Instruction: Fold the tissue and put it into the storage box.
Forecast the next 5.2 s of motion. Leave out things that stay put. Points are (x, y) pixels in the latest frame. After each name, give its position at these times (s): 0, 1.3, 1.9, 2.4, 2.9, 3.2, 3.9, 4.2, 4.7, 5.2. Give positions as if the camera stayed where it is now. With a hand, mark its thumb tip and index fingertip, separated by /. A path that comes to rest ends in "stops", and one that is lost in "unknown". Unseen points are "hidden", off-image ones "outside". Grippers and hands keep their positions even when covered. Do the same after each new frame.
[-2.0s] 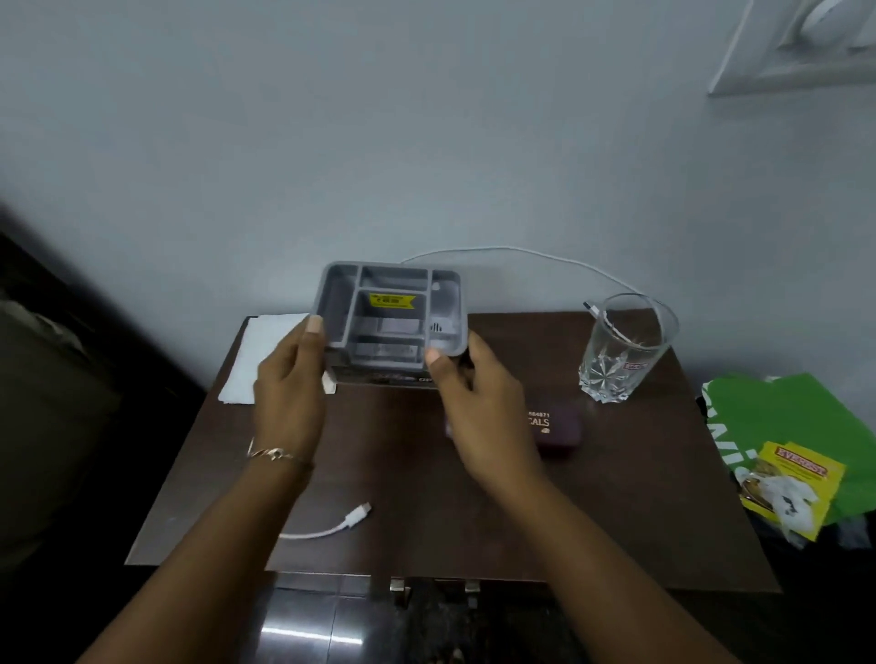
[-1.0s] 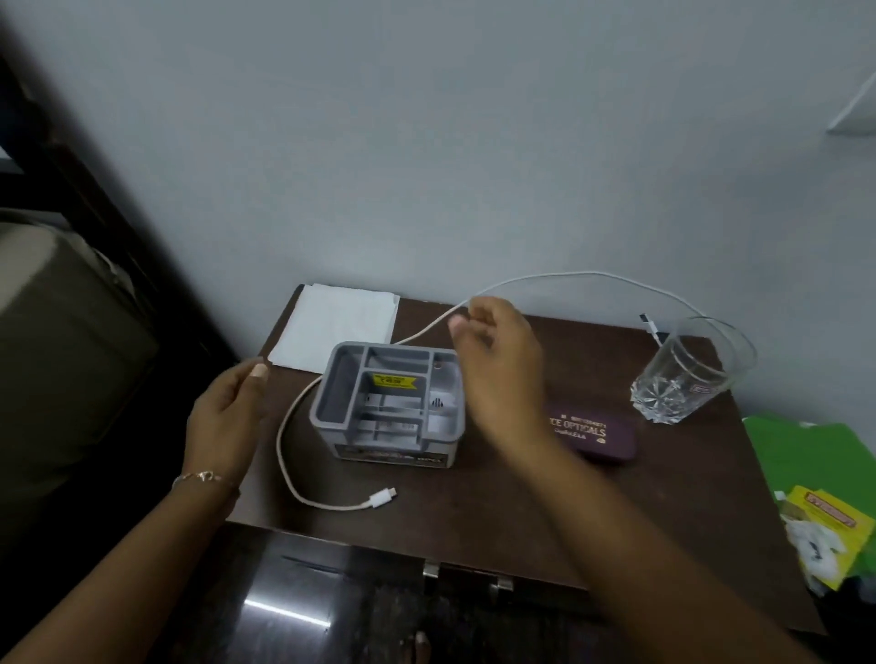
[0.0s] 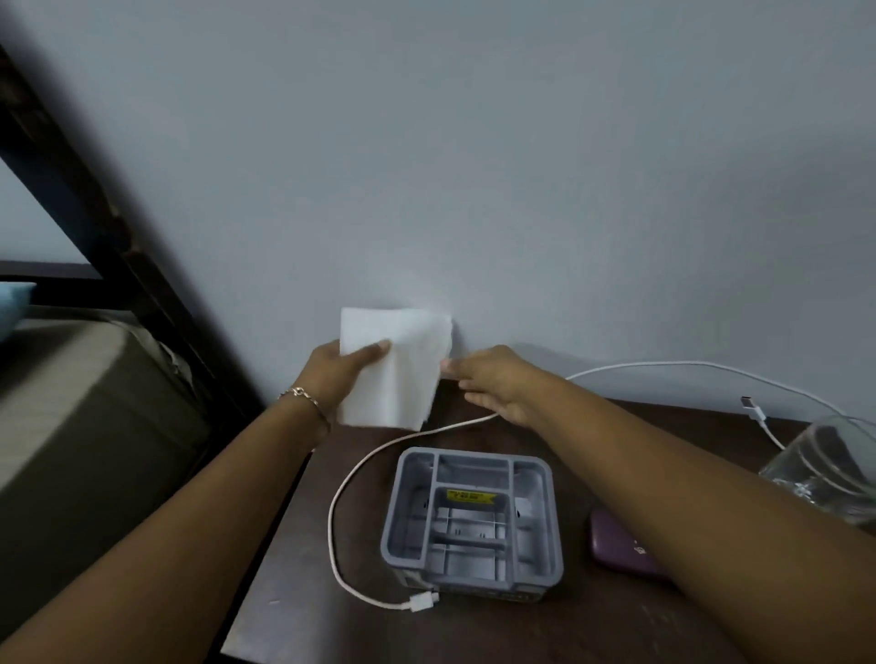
white paper tissue: (394, 367) outside (675, 560) (695, 633) (694, 630) (690, 632) outside outside outside outside
left hand: (389, 344)/(384, 348) (617, 629)/(597, 585) (594, 534)/(580, 494) (613, 614)/(590, 543) outside/(701, 636) outside outside/(599, 539) (654, 637)/(658, 636) outside/(647, 646) outside
right hand: (440, 365)/(454, 367) outside/(768, 643) (713, 561)/(706, 537) (767, 650)/(766, 607) (754, 583)/(746, 548) (760, 568)/(753, 568) (853, 625)/(843, 642) (788, 612)/(741, 596) outside/(772, 635) outside

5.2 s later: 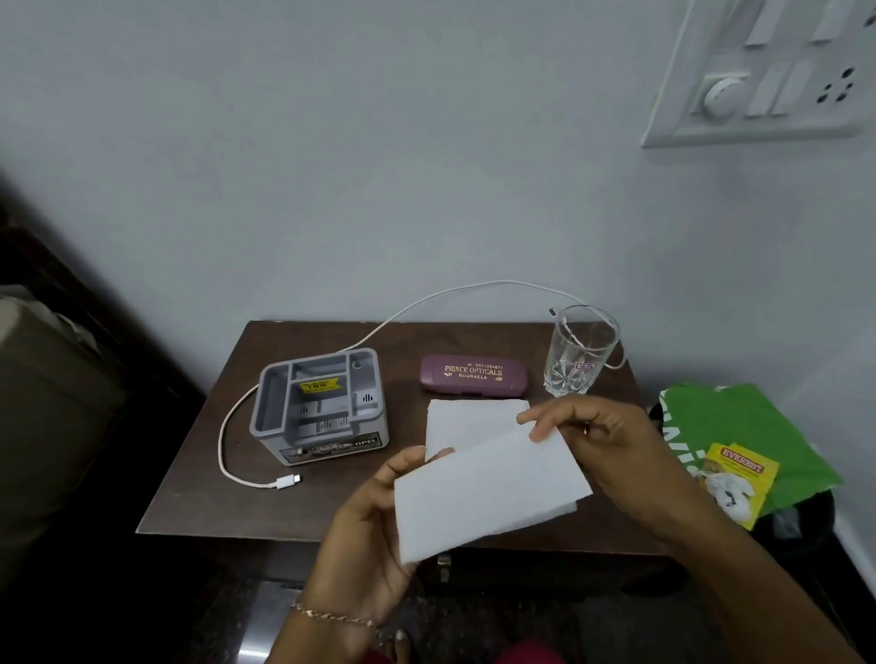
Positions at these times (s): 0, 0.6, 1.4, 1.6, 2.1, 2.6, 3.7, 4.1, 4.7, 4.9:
white paper tissue: (490, 490) (410, 469) (298, 322) (294, 316) (303, 327) (301, 326) (310, 341) stops
left hand: (428, 498)/(439, 463) (395, 440)/(415, 444) (266, 300)/(268, 292) (264, 292)/(267, 280) (282, 301)/(282, 296) (282, 296)/(280, 291) (287, 323)/(285, 315) (282, 333)/(271, 319) (480, 489)/(466, 455) (487, 508)/(464, 465)
right hand: (544, 430)/(536, 448) (457, 325)/(433, 332) (308, 348)/(315, 329) (301, 344)/(313, 308) (312, 359)/(319, 323) (297, 355)/(315, 322) (316, 344)/(334, 349) (318, 341)/(329, 336) (505, 493)/(507, 477) (519, 441)/(519, 428)

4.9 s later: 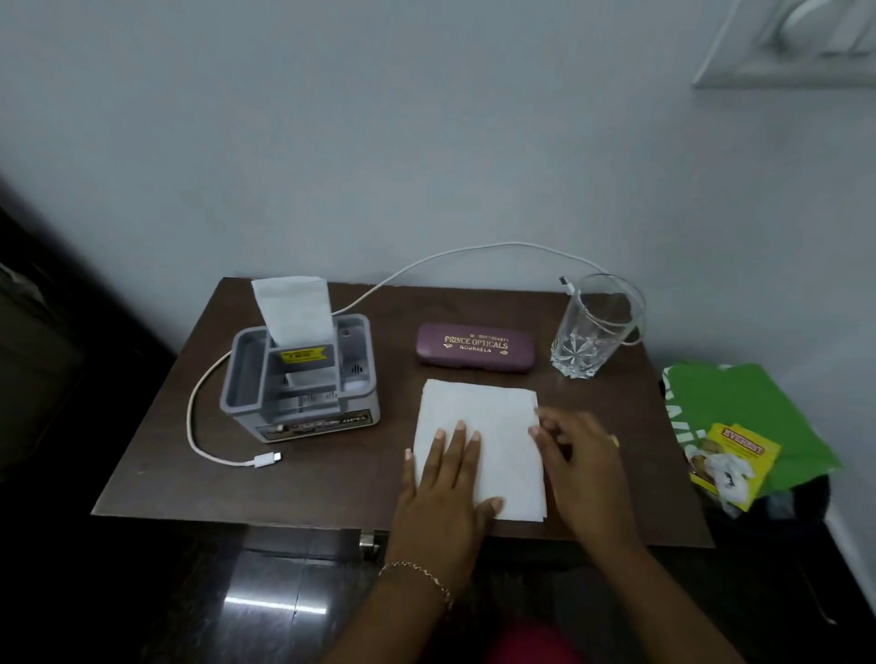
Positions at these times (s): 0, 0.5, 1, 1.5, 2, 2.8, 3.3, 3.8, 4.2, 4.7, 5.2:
white paper tissue: (482, 445) (482, 445) (487, 449) (489, 452) (487, 451) (500, 454) (502, 456) (505, 472) (484, 545) (433, 573) (323, 406)
left hand: (494, 498)/(467, 449) (491, 483)/(465, 440) (469, 433)/(421, 366) (465, 404)/(452, 383) (460, 409)/(448, 411) (471, 405)/(457, 389) (459, 448)/(450, 407) (434, 459)/(426, 460) (453, 438)/(471, 504) (446, 531)/(456, 558) (280, 404)/(294, 395)
right hand: (533, 428)/(532, 413) (539, 392)/(528, 390) (554, 410)/(547, 405) (549, 418)/(541, 415) (545, 421)/(541, 413) (535, 419)/(522, 414) (539, 446)/(530, 429) (558, 433)/(546, 441) (511, 470)/(515, 486) (451, 450)/(418, 483) (258, 508)/(284, 467)

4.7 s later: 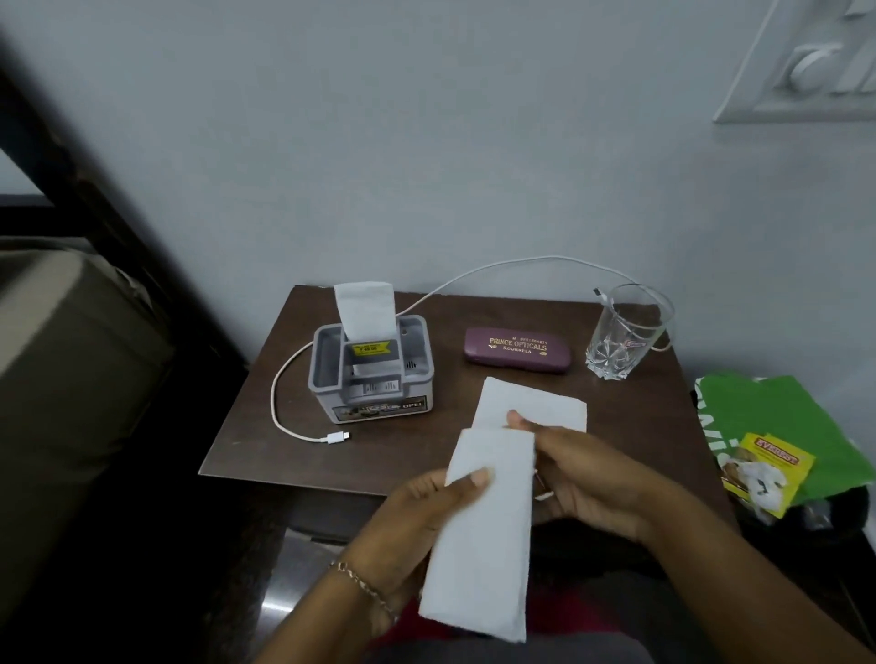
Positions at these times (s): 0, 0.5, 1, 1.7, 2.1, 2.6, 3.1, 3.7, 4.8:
white paper tissue: (482, 533) (381, 387) (337, 331) (344, 324) (348, 331) (349, 337) (358, 336) (359, 340) (364, 342)
white paper tissue: (534, 409) (534, 409) (534, 409) (534, 409) (534, 409) (534, 409) (534, 409) (534, 409) (510, 439)
left hand: (502, 478)/(509, 504) (376, 372)/(385, 367) (325, 313)/(327, 299) (335, 291)/(334, 282) (345, 293)/(344, 282) (333, 342)/(326, 326) (335, 322)/(332, 318) (338, 331)/(332, 328) (497, 418)/(489, 417)
right hand: (502, 421)/(473, 450) (354, 454)/(367, 431) (348, 358)/(356, 348) (355, 343)/(369, 343) (356, 352)/(369, 339) (359, 353)/(368, 341) (361, 339)/(370, 320) (363, 333)/(371, 325) (543, 471)/(538, 462)

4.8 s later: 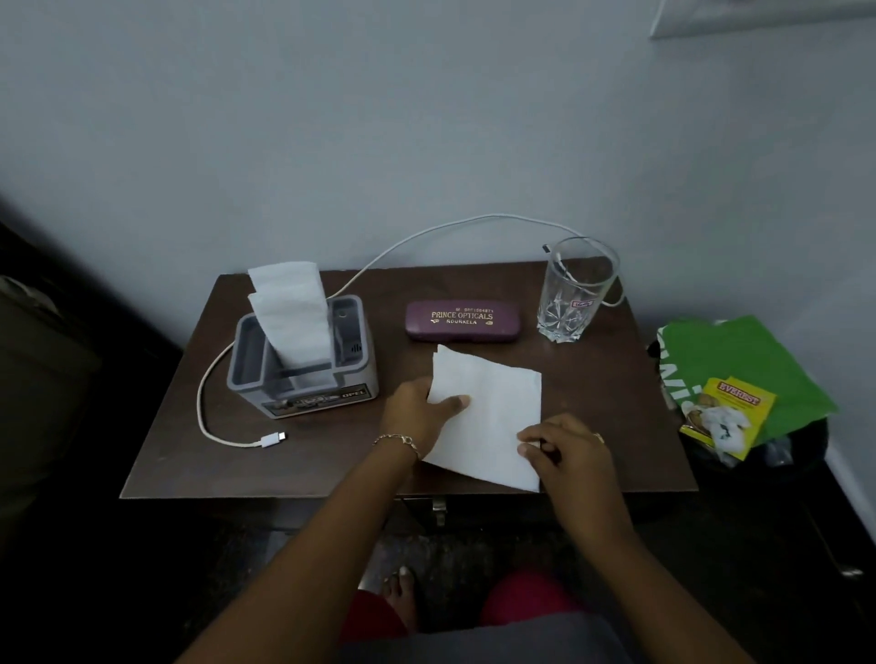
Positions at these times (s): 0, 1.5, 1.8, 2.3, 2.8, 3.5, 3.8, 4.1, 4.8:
white paper tissue: (483, 418) (450, 423) (454, 407) (404, 461) (266, 368) (257, 335) (275, 339) (273, 345) (295, 347)
left hand: (467, 396)/(459, 395) (458, 443)/(457, 406) (461, 441)/(455, 388) (384, 410)/(415, 408) (267, 321)/(281, 309) (245, 297)/(249, 281) (271, 301)/(272, 288) (263, 317)/(265, 294) (264, 353)/(262, 339)
right hand: (523, 449)/(516, 441) (470, 443)/(459, 406) (463, 423)/(450, 401) (431, 438)/(417, 432) (317, 403)/(322, 390) (293, 369)/(305, 347) (293, 353)/(307, 314) (295, 362)/(303, 316) (306, 347)/(313, 329)

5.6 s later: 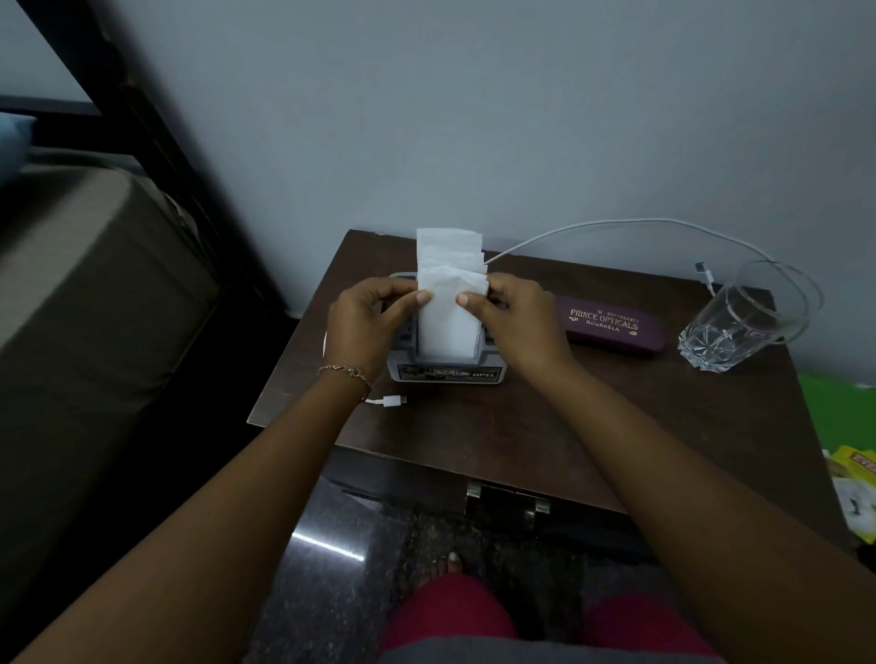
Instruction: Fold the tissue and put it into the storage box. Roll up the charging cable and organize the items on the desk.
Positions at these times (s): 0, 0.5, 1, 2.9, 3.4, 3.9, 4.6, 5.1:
grey plastic storage box: (446, 333) (448, 332) (445, 299) (485, 298) stops
white paper tissue: (450, 315) (450, 279) stops
white charging cable: (534, 238) (534, 238) (534, 238) outside outside (616, 346) (763, 336) (542, 364)
left hand: (427, 293)/(425, 283) (390, 323)/(395, 303) (391, 284)/(402, 270) (448, 202)/(469, 157) (377, 272)/(432, 268) (373, 375)/(395, 364) (634, 438)/(568, 356) unknown
right hand: (455, 292)/(464, 300) (511, 330)/(506, 317) (508, 297)/(493, 294) outside outside outside (767, 348)/(721, 277) outside

